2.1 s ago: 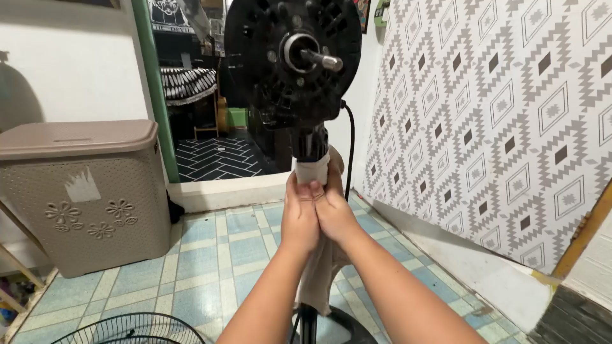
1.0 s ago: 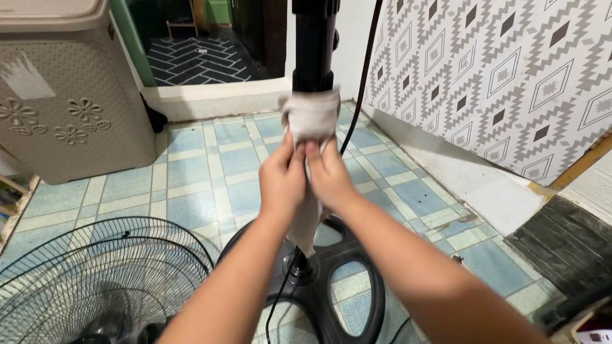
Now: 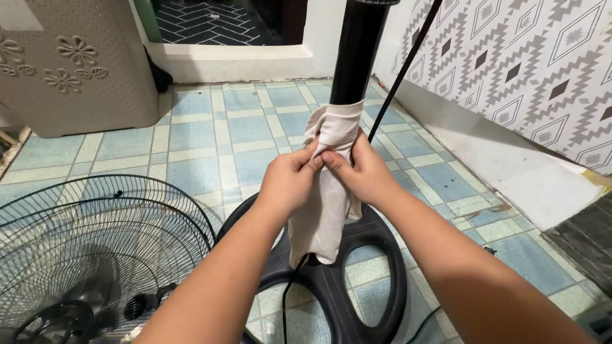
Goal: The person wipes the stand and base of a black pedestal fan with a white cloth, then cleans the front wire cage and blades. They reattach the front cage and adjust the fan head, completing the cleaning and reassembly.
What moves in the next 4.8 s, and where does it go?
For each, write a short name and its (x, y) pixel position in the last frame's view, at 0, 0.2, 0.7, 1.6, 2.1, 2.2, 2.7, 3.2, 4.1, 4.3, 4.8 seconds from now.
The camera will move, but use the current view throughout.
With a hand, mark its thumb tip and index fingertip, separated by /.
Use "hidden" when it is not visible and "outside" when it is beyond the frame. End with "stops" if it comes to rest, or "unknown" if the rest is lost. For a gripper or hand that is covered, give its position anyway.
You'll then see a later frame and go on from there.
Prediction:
white cloth: (323, 186) (320, 198) (316, 217) (316, 242) (316, 251) (316, 255) (244, 255) (219, 263) (210, 281) (214, 284) (274, 296)
black plastic lock nut: (165, 294) (165, 294) (165, 294) (165, 294) (165, 294) (165, 294) (165, 294) (173, 289) (174, 288) (159, 276) (137, 295)
left hand: (323, 157)/(321, 140) (318, 170)/(317, 153) (311, 192)/(313, 178) (313, 219)/(314, 208) (310, 227)/(312, 222) (308, 224)/(307, 215) (206, 251)/(209, 232) (177, 309)/(176, 293) (169, 295)/(169, 291) (146, 285)/(155, 280) (105, 298)/(138, 300)
right hand: (326, 156)/(332, 128) (320, 171)/(326, 141) (315, 194)/(321, 166) (319, 221)/(321, 197) (318, 229)/(322, 215) (324, 229)/(329, 227) (266, 218)/(250, 222) (241, 224)/(224, 229) (212, 260)/(203, 259) (234, 245)/(224, 241) (326, 235)/(288, 226)

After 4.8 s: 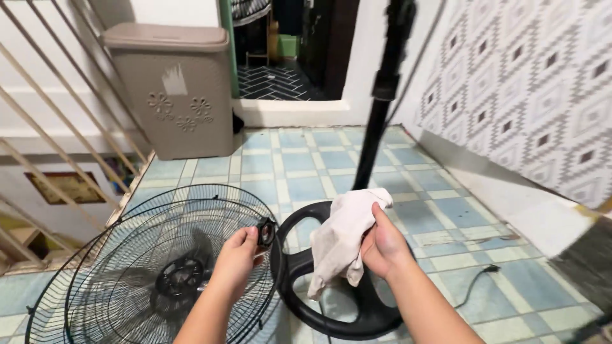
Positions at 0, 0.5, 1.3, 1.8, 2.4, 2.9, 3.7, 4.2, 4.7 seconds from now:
white cloth: (344, 237) (413, 243) (433, 263) (395, 252) (368, 271) (372, 255) (367, 271) stops
black plastic lock nut: (266, 232) (264, 220) (281, 227) (339, 223) hidden hidden hidden hidden hidden
left hand: (254, 228)/(266, 235) (250, 216)/(263, 223) (263, 222)/(278, 227) (323, 215)/(339, 222) (378, 241)/(355, 222) (339, 234)/(335, 227) (360, 253)/(355, 231) (354, 258)/(345, 241) (361, 263)/(360, 237)
right hand: (377, 203)/(353, 200) (451, 192)/(420, 192) (449, 221)/(434, 219) (410, 225)/(405, 194) (381, 233)/(379, 212) (378, 238)/(379, 220) (380, 245)/(378, 234) (375, 254)/(371, 239) (379, 256)/(368, 239)

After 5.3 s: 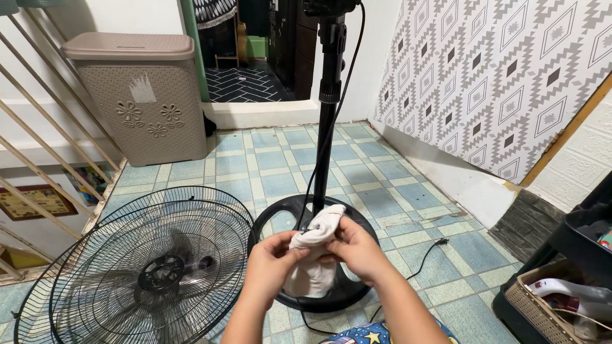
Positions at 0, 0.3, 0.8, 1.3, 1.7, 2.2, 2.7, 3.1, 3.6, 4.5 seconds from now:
white cloth: (316, 250) (324, 263) (322, 263) (315, 261) (309, 256) (314, 257) (305, 239) (302, 247) stops
left hand: (305, 253)/(303, 238) (307, 256)/(307, 240) (307, 252)/(305, 238) (302, 246)/(299, 236) (297, 241)/(292, 233) (293, 243)/(292, 236) (295, 241)/(296, 229) (289, 238)/(286, 232) (296, 241)/(292, 245) (298, 241)/(292, 240)
right hand: (328, 244)/(320, 225) (334, 249)/(326, 234) (331, 245)/(327, 226) (327, 244)/(324, 231) (321, 236)/(317, 228) (319, 246)/(317, 230) (306, 261)/(302, 236) (303, 249)/(300, 242) (311, 247)/(307, 231) (313, 242)/(310, 228)

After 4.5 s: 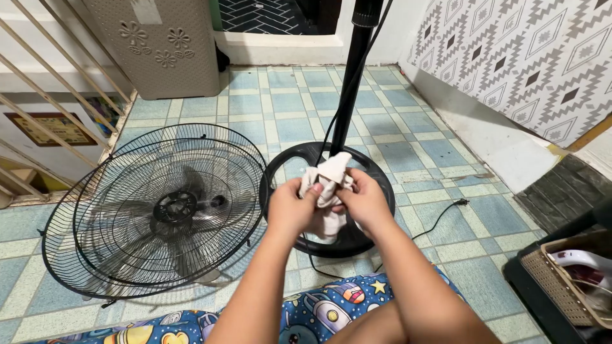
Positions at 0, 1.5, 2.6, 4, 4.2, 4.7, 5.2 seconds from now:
white cloth: (327, 191) (314, 180) (321, 194) (274, 222) (262, 226) stops
black plastic lock nut: hidden hidden (303, 192) (331, 200) (335, 203) (351, 219) (367, 213)
left hand: (320, 185)/(313, 184) (307, 189)/(302, 180) (308, 197)/(296, 190) (275, 217)/(268, 207) (262, 220)/(256, 214) (258, 222)/(254, 220) (261, 223)/(256, 222)
right hand: (335, 188)/(333, 172) (315, 187)/(309, 177) (331, 196)/(325, 180) (336, 205)/(337, 198) (338, 209)/(337, 201) (351, 224)/(351, 218) (367, 221)/(369, 213)

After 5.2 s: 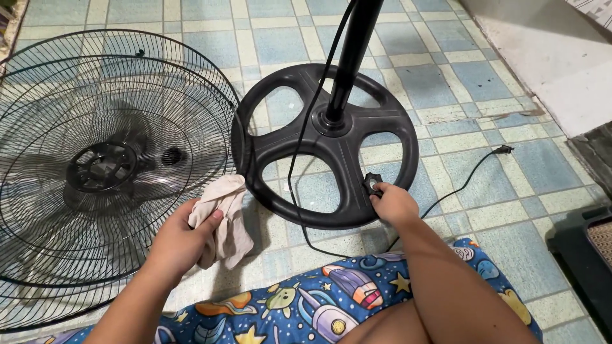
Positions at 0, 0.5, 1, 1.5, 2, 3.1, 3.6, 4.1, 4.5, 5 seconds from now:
white cloth: (223, 218) (247, 223) (229, 218) (191, 216) (203, 207) (247, 201) (237, 190) (272, 174) (314, 188) (367, 121)
black plastic lock nut: (373, 184) (375, 189) (359, 174) (380, 200) stops
black wire fan cage with open hub ring: (101, 167) (101, 167) (101, 167) (101, 167) (101, 167) (108, 165) (72, 144) outside outside outside
left hand: (220, 213)/(216, 208) (246, 218)/(233, 208) (223, 207)/(221, 200) (168, 212)/(181, 194) (123, 206)/(117, 200) outside outside outside outside unknown
right hand: (373, 198)/(377, 187) (377, 197)/(382, 188) (355, 173)/(357, 162) (202, 214)/(211, 165) (179, 185)/(199, 160) (244, 177)/(247, 163) (239, 158)/(236, 141) (278, 118)/(281, 89) (340, 119)/(355, 69) outside

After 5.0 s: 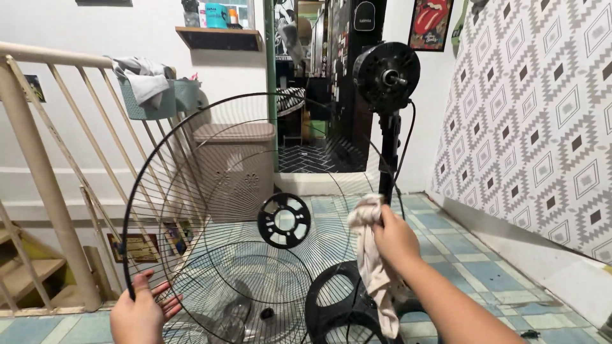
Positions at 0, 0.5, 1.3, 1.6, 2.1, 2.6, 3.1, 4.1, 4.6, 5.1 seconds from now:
white cloth: (374, 258) (359, 258) (361, 202) (340, 182) (287, 243) (314, 192) (351, 181) (460, 167) (332, 180) (367, 171)
black wire fan cage with open hub ring: (284, 221) (278, 210) (309, 253) (335, 252) (356, 226) (360, 221) (352, 217) (358, 236) (356, 230) (367, 234)
left hand: (136, 273)/(152, 271) (125, 264)/(143, 262) (143, 254)/(158, 249) (184, 229)/(195, 225) (205, 213)/(212, 207) (205, 214)/(213, 206) (206, 214)/(212, 206) (207, 219)/(213, 208) (210, 220)/(215, 211) (221, 217)/(225, 208)
right hand: (375, 226)/(381, 216) (343, 222)/(335, 215) (366, 173)/(373, 163) (331, 170)/(331, 147) (283, 276)/(262, 263) (317, 226)/(316, 222) (313, 223)/(307, 198) (405, 157)/(435, 129) (301, 191)/(284, 176) (344, 170)/(367, 132)

